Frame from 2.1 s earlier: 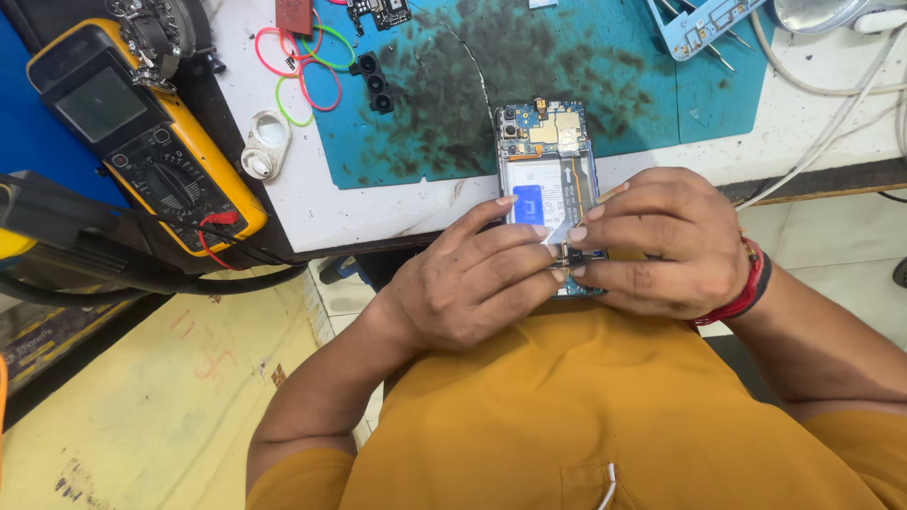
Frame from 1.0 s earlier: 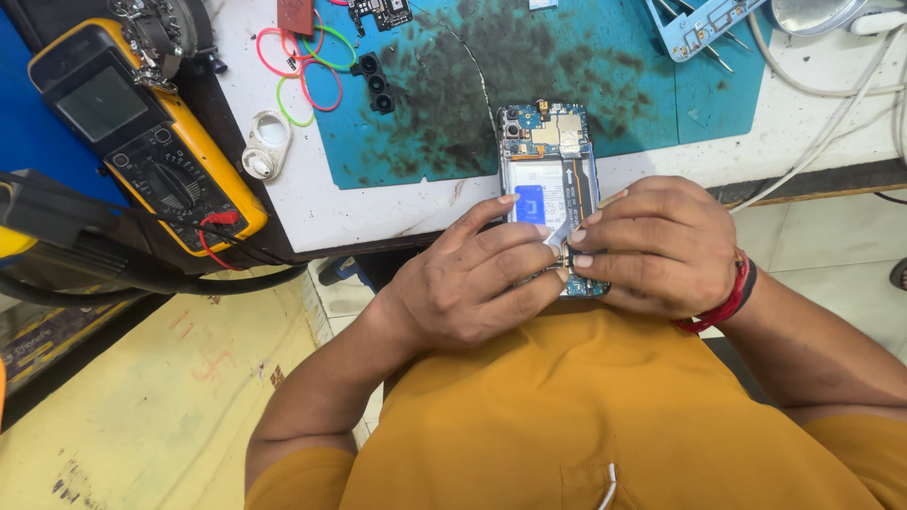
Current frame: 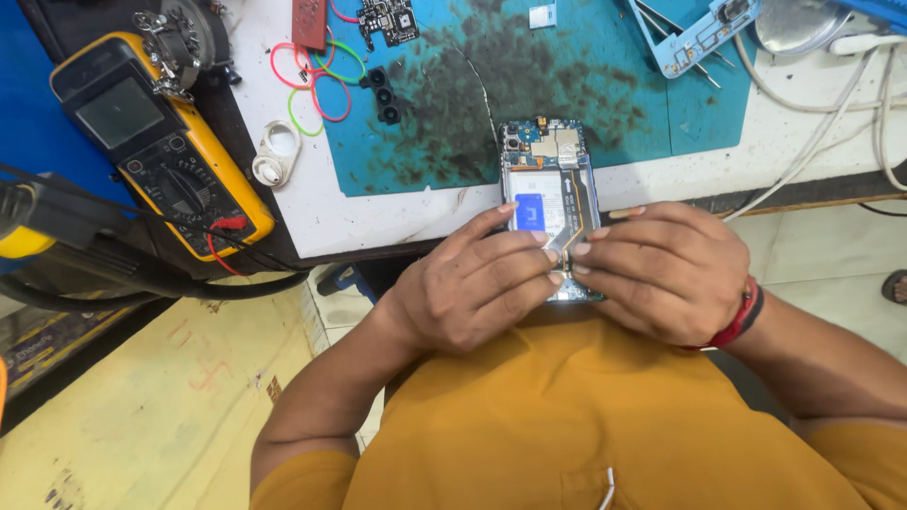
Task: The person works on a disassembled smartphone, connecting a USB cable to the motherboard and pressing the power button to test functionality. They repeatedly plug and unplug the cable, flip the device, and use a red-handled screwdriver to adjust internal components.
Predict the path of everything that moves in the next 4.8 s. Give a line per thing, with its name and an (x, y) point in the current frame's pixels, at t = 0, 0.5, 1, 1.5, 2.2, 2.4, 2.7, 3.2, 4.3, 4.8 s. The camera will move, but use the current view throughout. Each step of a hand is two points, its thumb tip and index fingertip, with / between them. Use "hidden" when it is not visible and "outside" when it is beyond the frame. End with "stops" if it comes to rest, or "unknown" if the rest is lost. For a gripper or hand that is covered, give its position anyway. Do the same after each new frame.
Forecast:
disassembled smartphone: (550, 208) (554, 208) (554, 210) (558, 209) (560, 209) (559, 205) (564, 193) (605, 106) (464, 75) (460, 79)
white USB cable: (802, 164) (802, 164) (802, 164) (802, 164) (802, 164) (802, 164) (802, 164) (802, 164) (802, 164) (758, 189)
left hand: (530, 294)/(551, 272) (533, 297)/(555, 271) (533, 297)/(555, 273) (540, 296)/(562, 271) (543, 285)/(559, 266) (540, 280)/(558, 264) (493, 279)/(467, 219) (591, 91)/(629, 65) (390, 53)/outside (379, 53)/outside
right hand: (596, 285)/(590, 268) (595, 289)/(588, 266) (601, 289)/(592, 268) (588, 278)/(593, 264) (589, 285)/(594, 262) (587, 290)/(589, 259) (598, 278)/(595, 253) (624, 228)/(641, 197) (638, 227)/(654, 231) (692, 223)/(688, 220)

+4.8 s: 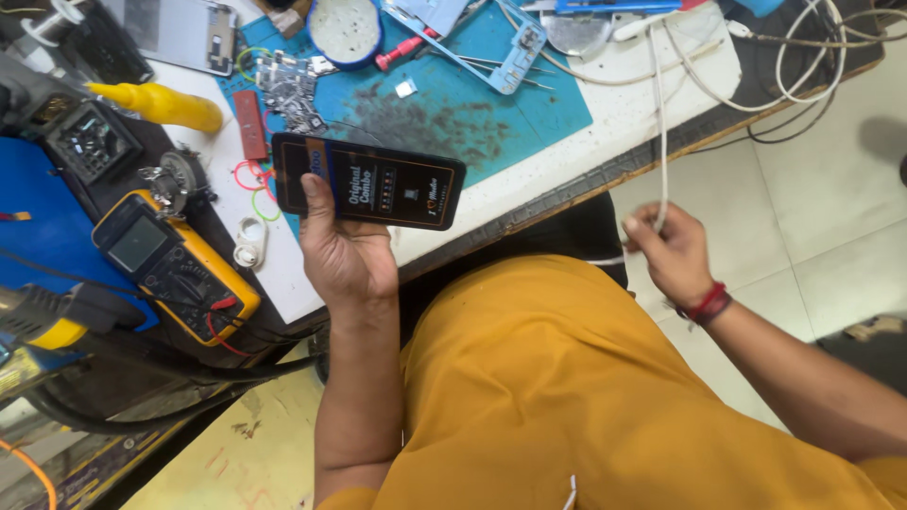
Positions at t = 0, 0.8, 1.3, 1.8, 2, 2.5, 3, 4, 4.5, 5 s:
disassembled smartphone: (368, 181) (379, 171) (338, 166) (309, 178) (306, 182) (321, 174) (323, 175) (336, 172) (380, 165) (383, 160)
white USB cable: (663, 177) (717, 206) (497, 127) (538, 147) (546, 138) (580, 127) (591, 121) (601, 127) (614, 148) (621, 153)
left hand: (307, 184)/(309, 153) (307, 171)/(315, 143) (272, 171)/(278, 143) (234, 191)/(245, 155) (236, 189)/(245, 145) (256, 176)/(271, 147) (259, 177)/(274, 148) (274, 175)/(286, 146) (333, 159)/(323, 134) (339, 154)/(337, 128)
right hand: (632, 224)/(632, 223) (679, 289)/(666, 298) (480, 242)/(476, 192) (419, 251)/(399, 239) (425, 188)/(411, 176) (425, 181)/(414, 168) (425, 177)/(418, 166) (431, 176)/(428, 167) (430, 187)/(421, 181) (438, 185)/(426, 173)

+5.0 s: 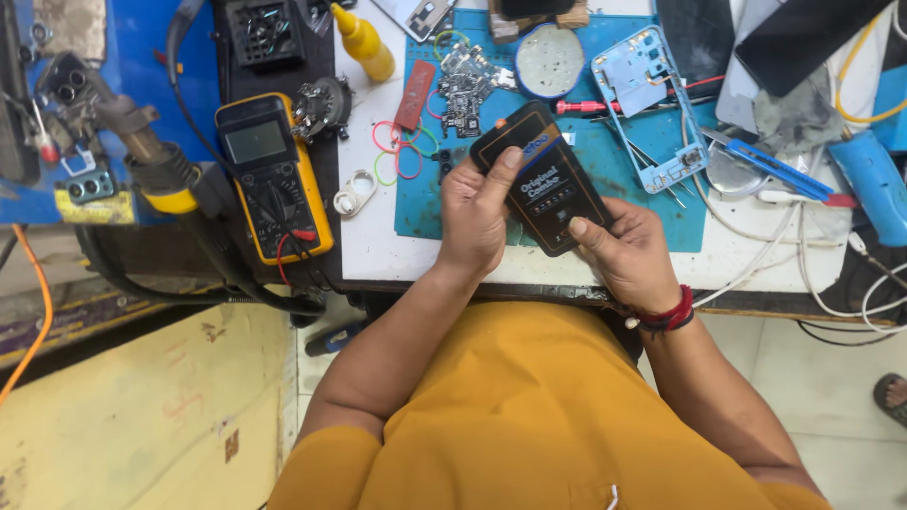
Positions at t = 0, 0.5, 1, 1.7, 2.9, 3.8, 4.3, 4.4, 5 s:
disassembled smartphone: (541, 178) (538, 182) (540, 179) (537, 181) (537, 180) (550, 202) stops
left hand: (513, 154)/(525, 132) (508, 155)/(523, 143) (511, 153)/(527, 139) (508, 154)/(523, 141) (509, 155)/(522, 143) (538, 179)/(551, 165) (533, 177)/(545, 158) stops
right hand: (574, 224)/(561, 207) (583, 228)/(564, 211) (590, 225)/(568, 212) (576, 234)/(563, 211) (575, 236)/(564, 208) (572, 220)/(563, 216) (602, 192)/(574, 223) (594, 192)/(581, 227) (600, 196)/(573, 223)

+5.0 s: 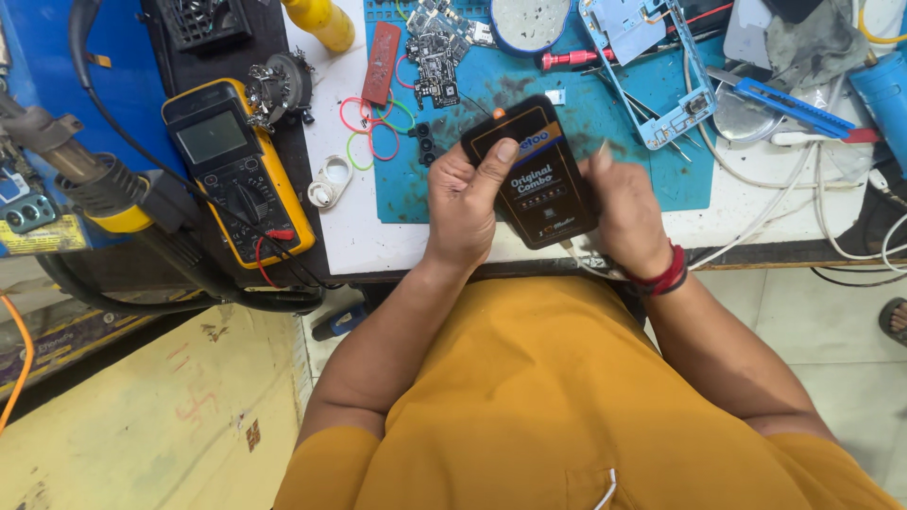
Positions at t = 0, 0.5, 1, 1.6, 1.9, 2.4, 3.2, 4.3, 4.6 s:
disassembled smartphone: (531, 171) (562, 195) (586, 282) (586, 283) (573, 210) (572, 185) (583, 162) (571, 143) (568, 146)
left hand: (508, 147)/(521, 129) (526, 196)/(542, 154) (551, 287)/(548, 257) (553, 295)/(556, 271) (546, 213)/(542, 181) (547, 190)/(549, 162) (560, 155)/(565, 139) (536, 129)/(542, 123) (537, 130)/(545, 120)
right hand: (588, 163)/(561, 194) (581, 231)/(582, 216) (628, 266)/(633, 238) (632, 270)/(621, 243) (593, 235)/(601, 209) (594, 211)/(595, 182) (553, 165)/(549, 138) (582, 187)/(574, 166) (576, 188)/(568, 170)

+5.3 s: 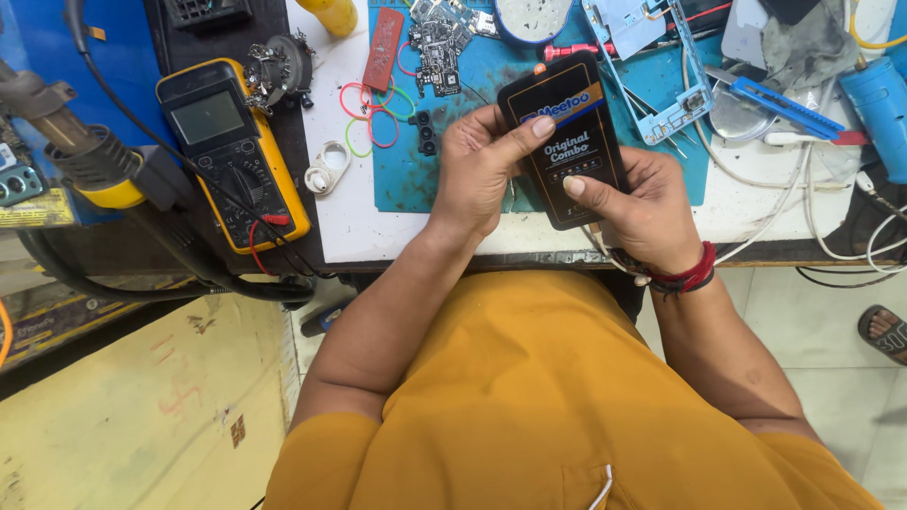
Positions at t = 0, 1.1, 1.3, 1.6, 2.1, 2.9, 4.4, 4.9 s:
disassembled smartphone: (564, 140) (587, 185) (579, 176) (568, 151) (565, 155) (569, 158) (563, 149) (563, 150)
white USB cable: (754, 238) (754, 238) (754, 238) (896, 185) (837, 190) (800, 208) stops
left hand: (543, 123)/(549, 111) (543, 187)/(541, 176) (538, 178)/(539, 166) (519, 158)/(522, 139) (516, 163)/(520, 143) (521, 167)/(522, 146) (523, 152)/(521, 144) (522, 153)/(523, 143)
right hand: (573, 185)/(566, 167) (606, 215)/(593, 201) (608, 202)/(594, 186) (668, 138)/(640, 131) (616, 178)/(611, 159) (616, 180)/(614, 162) (612, 176)/(600, 154) (611, 175)/(600, 153)

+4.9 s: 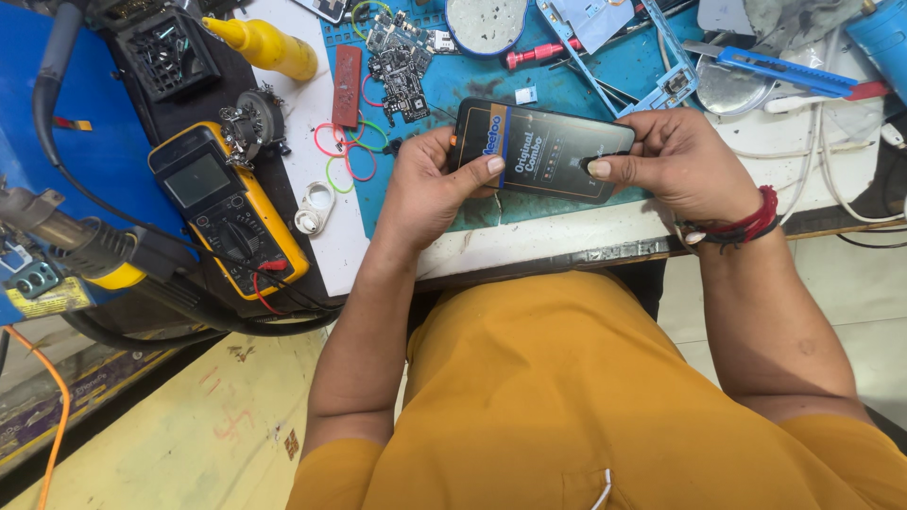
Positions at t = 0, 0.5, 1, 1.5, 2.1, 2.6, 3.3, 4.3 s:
disassembled smartphone: (543, 152) (543, 151) (544, 151) (544, 152) (545, 152) (543, 150) (544, 151) (515, 186)
left hand: (498, 162)/(499, 151) (499, 161)/(499, 150) (501, 160)/(501, 149) (498, 161)/(497, 145) (499, 162)/(499, 142) (499, 161)/(496, 147) (498, 160)/(497, 148) (498, 237)/(473, 184)
right hand: (598, 170)/(586, 147) (598, 170)/(585, 149) (599, 170)/(588, 149) (600, 170)/(590, 143) (603, 172)/(591, 146) (598, 170)/(588, 151) (597, 171)/(589, 152) (592, 214)/(612, 176)

